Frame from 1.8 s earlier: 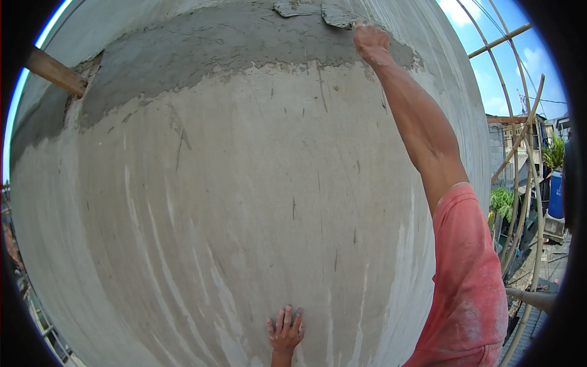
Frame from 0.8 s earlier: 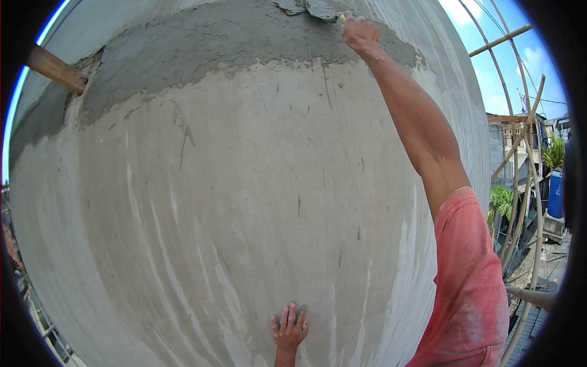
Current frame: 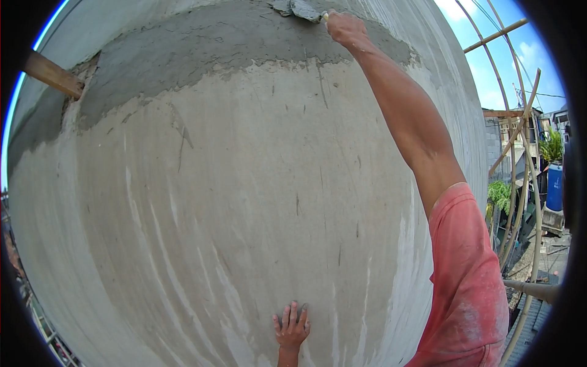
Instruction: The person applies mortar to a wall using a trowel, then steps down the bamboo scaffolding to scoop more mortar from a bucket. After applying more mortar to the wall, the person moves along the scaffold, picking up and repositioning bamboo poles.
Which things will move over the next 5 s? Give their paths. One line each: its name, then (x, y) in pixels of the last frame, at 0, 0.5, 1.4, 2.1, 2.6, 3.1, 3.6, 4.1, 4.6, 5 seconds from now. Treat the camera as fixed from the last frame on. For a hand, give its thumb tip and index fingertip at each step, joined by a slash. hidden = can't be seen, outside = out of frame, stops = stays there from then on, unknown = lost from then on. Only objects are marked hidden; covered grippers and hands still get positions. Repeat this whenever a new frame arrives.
steel trowel with wooden handle: (310, 12) (313, 11) (313, 22) (267, 29) (337, 40) (303, 38) (382, 56) (253, 62) (382, 67) (344, 45)
right hand: (330, 23)/(334, 19) (327, 25)/(331, 19) (328, 43)/(330, 29) (292, 46)/(291, 38) (354, 65)/(355, 51) (331, 60)/(329, 48) (391, 78)/(393, 67) (292, 84)/(286, 66) (393, 93)/(392, 79) (357, 72)/(360, 58)

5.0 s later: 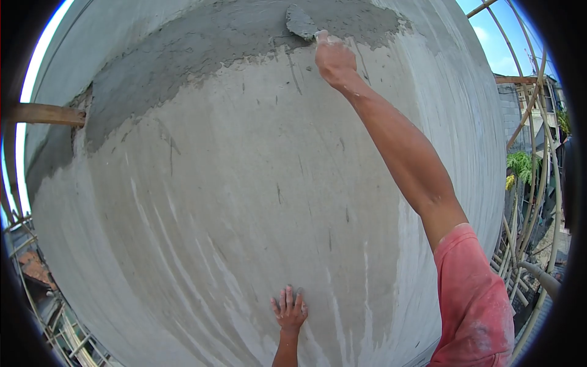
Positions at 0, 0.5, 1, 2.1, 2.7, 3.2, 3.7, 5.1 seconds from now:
steel trowel with wooden handle: (305, 27) (285, 29) (449, 101) hidden hidden hidden hidden hidden
right hand: (325, 52)/(328, 36) (312, 48)/(307, 30) (456, 122)/(462, 116) unknown

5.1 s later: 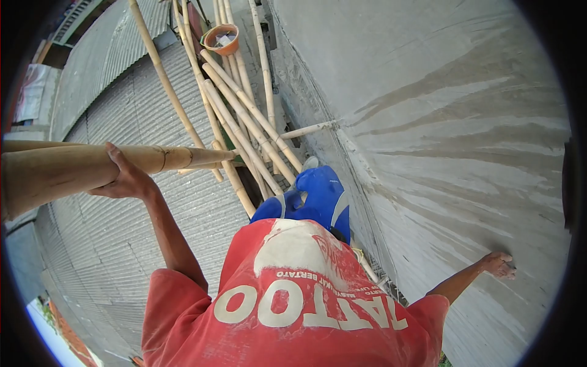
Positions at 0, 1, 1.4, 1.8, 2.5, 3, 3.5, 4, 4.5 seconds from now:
left hand: (115, 142)/(82, 177) (207, 88)/(200, 84) (201, 112)/(195, 115) (221, 112)/(217, 115) outside/(90, 1) unknown
right hand: (511, 252)/(516, 268) (503, 97)/(525, 112) (505, 98)/(526, 113) (504, 97)/(525, 112) outside outside outside outside outside

